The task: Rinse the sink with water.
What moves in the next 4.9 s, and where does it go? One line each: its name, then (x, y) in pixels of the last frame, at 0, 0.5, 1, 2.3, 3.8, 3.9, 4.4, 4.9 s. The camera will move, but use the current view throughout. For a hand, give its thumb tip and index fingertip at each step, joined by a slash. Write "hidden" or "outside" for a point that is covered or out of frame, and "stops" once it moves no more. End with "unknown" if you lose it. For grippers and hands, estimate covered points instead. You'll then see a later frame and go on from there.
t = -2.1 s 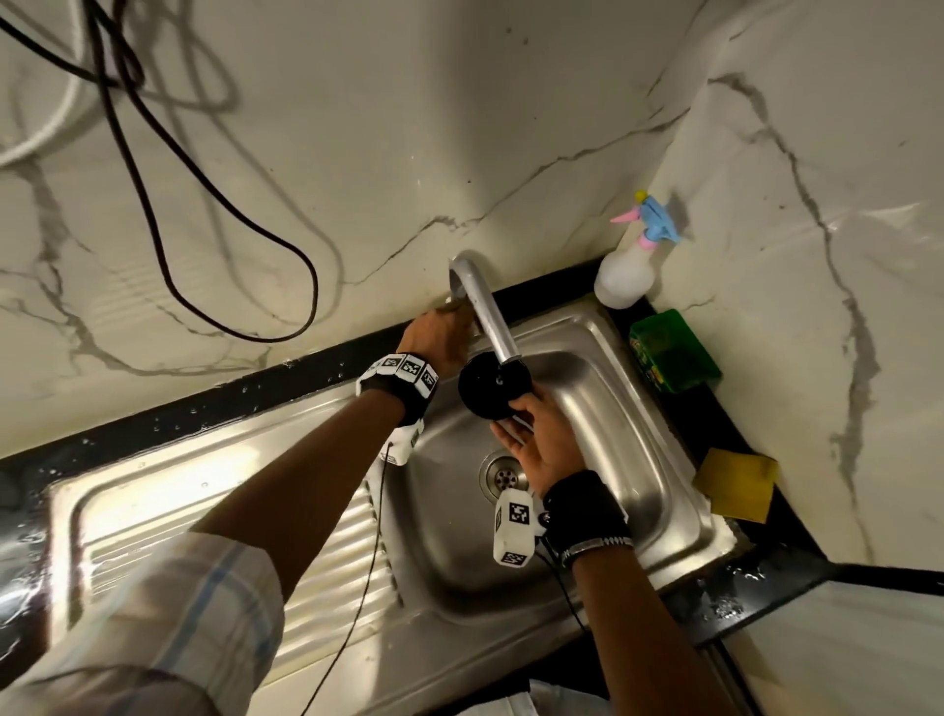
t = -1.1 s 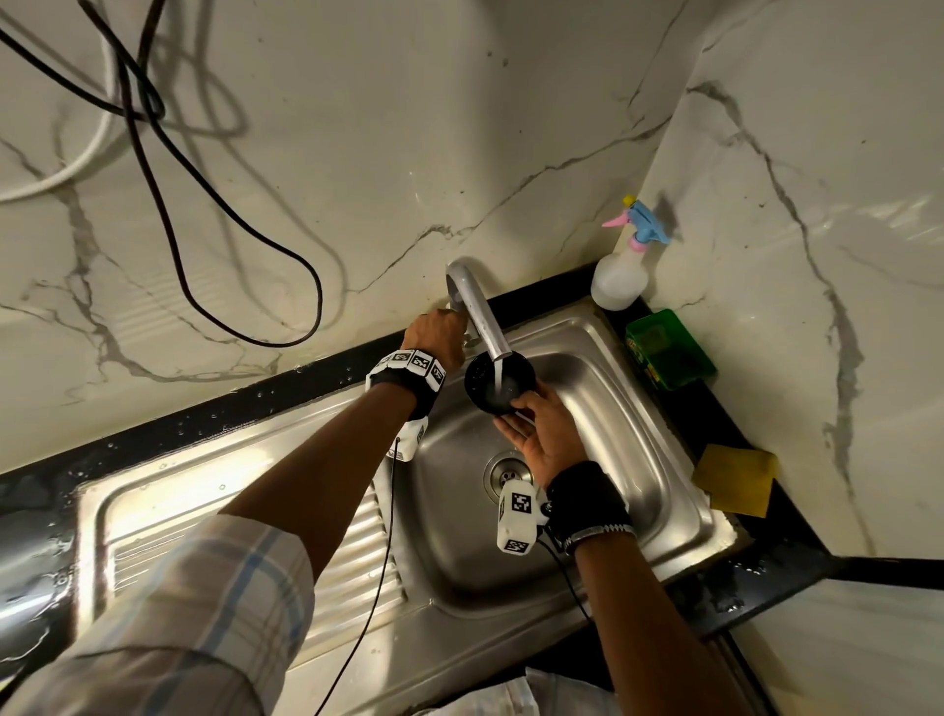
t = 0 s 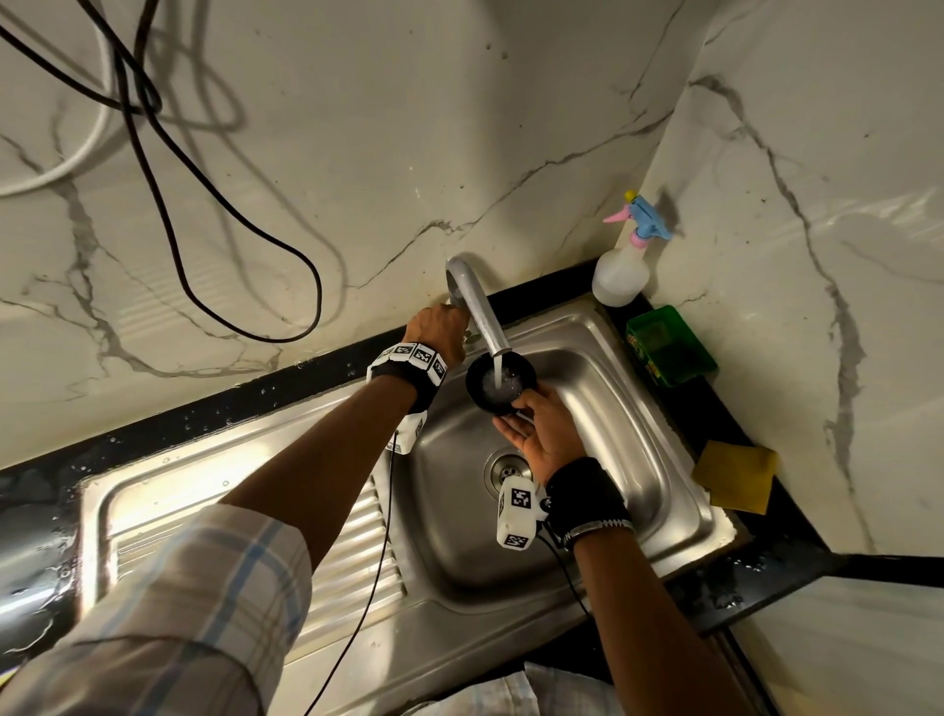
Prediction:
small black bowl: (500, 381) (498, 383) (497, 386) (96, 665) (294, 609) (334, 594) (479, 459) (500, 386)
left hand: (453, 343)/(456, 329) (447, 341)/(454, 333) (452, 332)/(458, 326) outside/(73, 675) (211, 655)/(212, 595) (248, 627)/(244, 573) (423, 460)/(425, 416) (464, 348)/(470, 326)
right hand: (514, 405)/(519, 383) (514, 408)/(519, 385) (512, 409)/(517, 384) (116, 690)/(129, 645) (306, 619)/(301, 619) (343, 602)/(343, 602) (490, 481)/(494, 468) (516, 405)/(522, 385)

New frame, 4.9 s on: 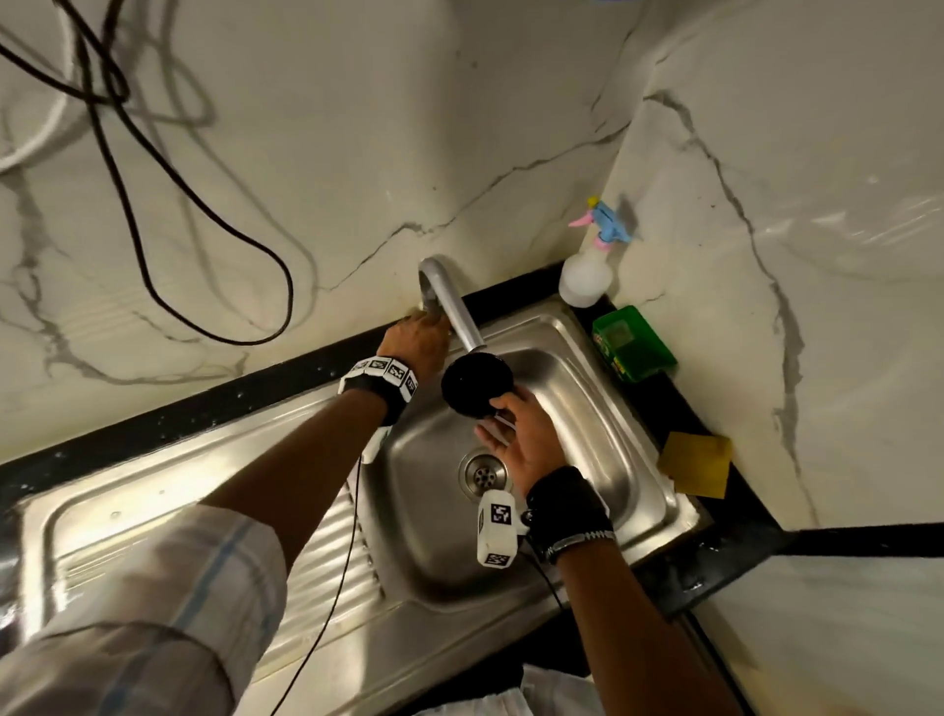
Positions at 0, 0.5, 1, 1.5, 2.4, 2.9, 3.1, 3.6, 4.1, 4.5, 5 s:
small black bowl: (476, 384) (471, 376) (467, 372) (470, 376) (471, 380) (471, 382) (471, 383) (464, 387) (305, 532) outside outside
left hand: (439, 347)/(445, 326) (429, 349)/(438, 335) (427, 350)/(437, 333) (430, 350)/(438, 333) (428, 343)/(437, 334) (427, 345)/(434, 340) (425, 339)/(432, 337) (403, 380)/(409, 352) (155, 699)/(147, 650) outside outside
right hand: (492, 402)/(498, 383) (485, 395)/(489, 373) (483, 394)/(485, 371) (485, 398)/(487, 378) (486, 404)/(490, 380) (485, 405)/(488, 382) (485, 407)/(488, 383) (480, 413)/(484, 387) (329, 556)/(337, 514) outside outside

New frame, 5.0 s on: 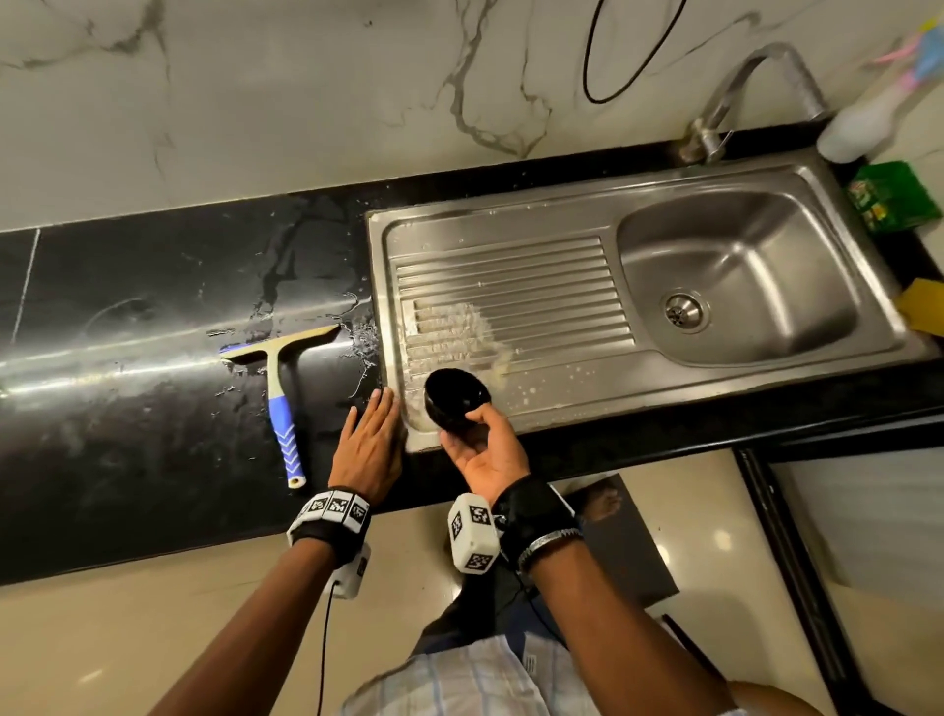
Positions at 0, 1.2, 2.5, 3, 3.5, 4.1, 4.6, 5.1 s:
small black bowl: (457, 400) (433, 419) (716, 298) (767, 202) (764, 160) (754, 172) stops
left hand: (397, 439)/(395, 402) (398, 429)/(395, 384) (643, 297)/(640, 261) (734, 153)/(747, 125) (727, 133)/(728, 137) (714, 141)/(727, 139) (707, 138)/(722, 138) (707, 151)/(725, 143)
right hand: (463, 417)/(459, 412) (442, 441)/(439, 432) (735, 299)/(711, 313) (783, 213)/(776, 211) (773, 176)/(776, 169) (765, 189)/(767, 178) (764, 192)/(767, 182) (762, 194)/(764, 185)

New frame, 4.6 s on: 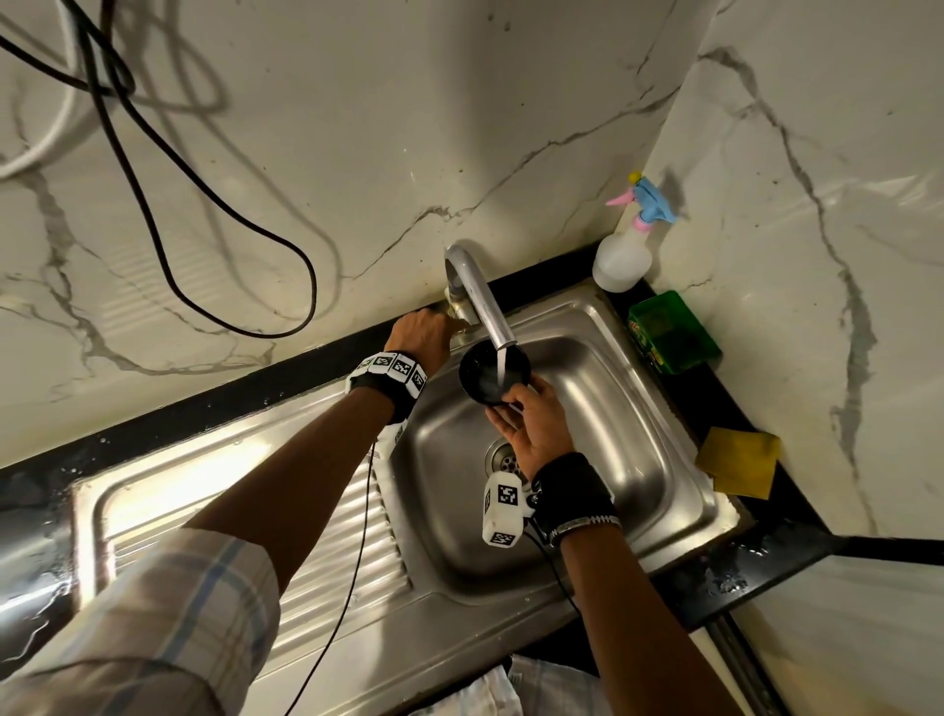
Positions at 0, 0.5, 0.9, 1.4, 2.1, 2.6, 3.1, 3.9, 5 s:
small black bowl: (494, 372) (495, 372) (497, 375) (498, 374) (297, 488) (74, 613) (110, 576) (111, 631) (474, 517)
left hand: (440, 332)/(463, 321) (448, 340)/(470, 324) (437, 334)/(468, 323) (449, 320)/(464, 309) (124, 665)/(106, 612) outside/(75, 659) outside/(67, 661) outside/(47, 682) (436, 544)/(441, 534)
right hand: (504, 397)/(515, 372) (505, 397)/(515, 373) (506, 399)/(517, 373) (508, 399)/(519, 373) (294, 527)/(302, 492) (48, 644)/(55, 638) (64, 629)/(111, 595) (48, 702)/(119, 651) (480, 561)/(484, 528)

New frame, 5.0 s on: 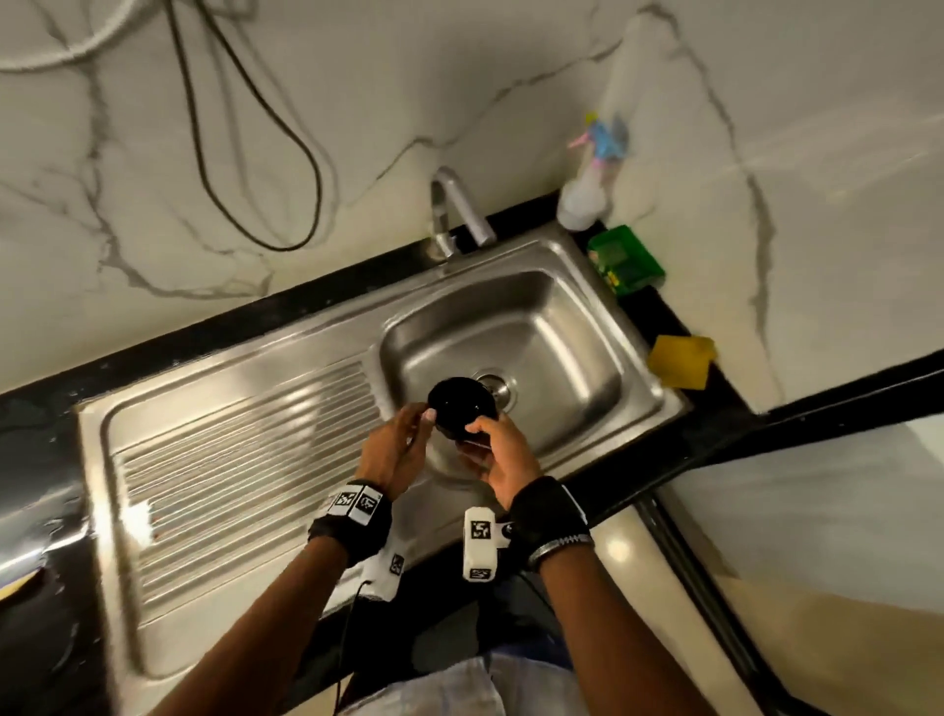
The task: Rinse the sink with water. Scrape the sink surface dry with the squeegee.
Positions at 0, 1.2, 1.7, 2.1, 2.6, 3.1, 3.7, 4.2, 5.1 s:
small black bowl: (462, 407) (656, 312) stops
blue and white squeegee: (12, 589) (12, 589) (12, 589) (12, 589) (12, 589) (106, 569) (454, 367) (523, 266) (528, 250)
left hand: (433, 412)/(434, 413) (620, 344)/(610, 331) (641, 388)/(641, 359) (436, 428)/(429, 399) (6, 696)/outside (21, 632)/(10, 632) (434, 429)/(423, 382) (407, 441)/(369, 378) (402, 436)/(370, 370)
right hand: (470, 429)/(472, 408) (645, 346)/(644, 349) (684, 361)/(687, 358) (465, 394)/(469, 399) (136, 587)/(139, 569) (161, 582)/(147, 583) (437, 388)/(430, 406) (537, 267)/(529, 276) (550, 243)/(545, 260)

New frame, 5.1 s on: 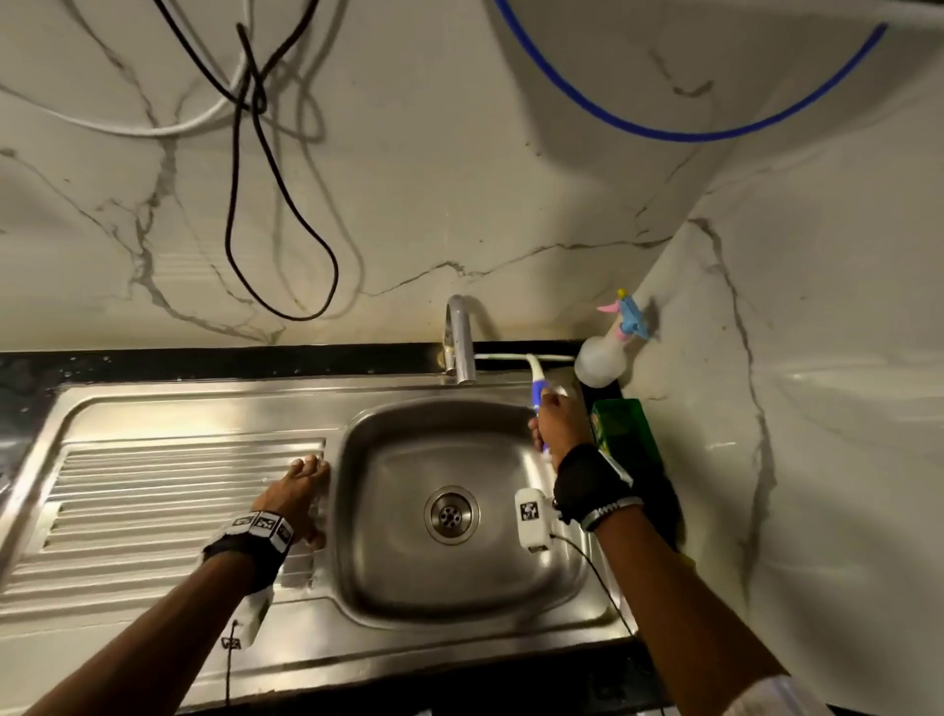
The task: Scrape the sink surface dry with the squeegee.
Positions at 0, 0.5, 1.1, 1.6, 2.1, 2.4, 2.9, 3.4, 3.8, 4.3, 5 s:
blue and white squeegee: (538, 385) (528, 411) (397, 349) (377, 353) (332, 387) (290, 351) (225, 347) (170, 338) (136, 369) (101, 394) (44, 392)
left hand: (323, 536)/(326, 453) (321, 540)/(326, 459) (182, 568)/(175, 476) (157, 548)/(180, 478) (60, 573)/(52, 503) (51, 573)/(56, 503) (55, 572)/(61, 504) (51, 572)/(55, 503) (48, 570)/(52, 499) (43, 571)/(47, 503) outside
right hand: (545, 396)/(533, 412) (529, 426)/(518, 441) (367, 378)/(384, 345) (336, 378)/(346, 373) (277, 410)/(298, 387) (231, 388)/(246, 349) (149, 385)/(168, 345) (69, 374)/(92, 366) (31, 409)/(54, 397) outside/(24, 411) outside

